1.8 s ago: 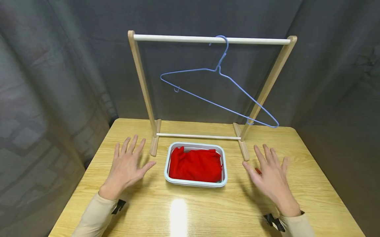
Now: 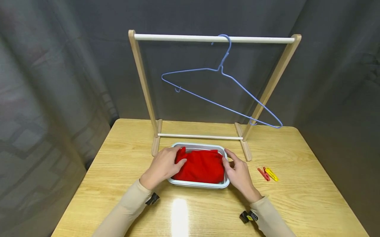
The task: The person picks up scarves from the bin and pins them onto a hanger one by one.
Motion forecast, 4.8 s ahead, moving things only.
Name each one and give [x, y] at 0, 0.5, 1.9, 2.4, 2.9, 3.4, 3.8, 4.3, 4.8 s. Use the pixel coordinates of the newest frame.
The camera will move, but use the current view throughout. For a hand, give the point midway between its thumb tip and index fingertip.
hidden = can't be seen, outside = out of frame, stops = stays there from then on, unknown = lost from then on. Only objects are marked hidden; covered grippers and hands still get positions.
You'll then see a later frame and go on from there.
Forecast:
red scarf: [199, 166] [199, 168] [192, 165] [194, 166] [195, 164] [197, 166] [194, 165] [193, 158] [192, 163]
left hand: [186, 155] [186, 159] [171, 155] [191, 165] [198, 179] [192, 172] [188, 160] [193, 145] [200, 171]

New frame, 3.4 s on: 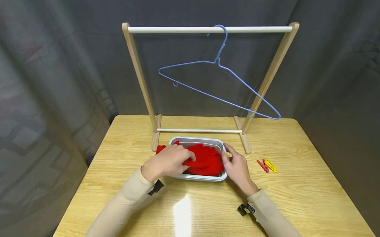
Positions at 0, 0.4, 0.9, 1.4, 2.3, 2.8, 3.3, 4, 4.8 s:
red scarf: [195, 159] [192, 158] [192, 152] [191, 157] [195, 158] [196, 161] [196, 162] [196, 154] [189, 143]
left hand: [191, 166] [186, 154] [192, 139] [199, 165] [192, 157] [198, 158] [202, 176] [199, 155] [186, 140]

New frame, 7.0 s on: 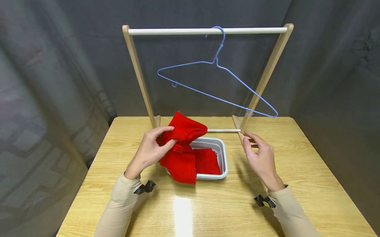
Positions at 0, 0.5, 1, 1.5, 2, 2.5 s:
right hand: [249, 136] [265, 124] [280, 105] [269, 99] [264, 96] [260, 97]

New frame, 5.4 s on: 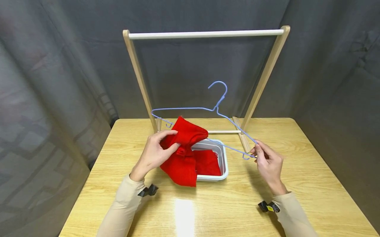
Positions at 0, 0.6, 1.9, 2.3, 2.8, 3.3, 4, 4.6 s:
red scarf: [183, 150] [184, 149] [189, 154] [188, 152] [187, 151] [187, 152] [191, 153] [200, 151]
blue wire hanger: [212, 119] [199, 124] [188, 128] [188, 128] [186, 130] [187, 127] [177, 129] [189, 118]
left hand: [179, 139] [182, 137] [195, 131] [199, 149] [201, 153] [201, 150] [218, 136] [187, 133]
right hand: [259, 144] [246, 146] [236, 146] [235, 145] [236, 147] [236, 148] [231, 147] [240, 140]

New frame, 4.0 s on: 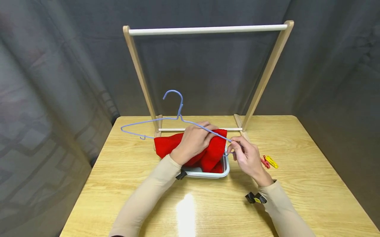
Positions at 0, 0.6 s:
red scarf: [192, 150] [201, 148]
blue wire hanger: [179, 126] [191, 116]
left hand: [220, 133] [189, 131]
right hand: [233, 144] [242, 137]

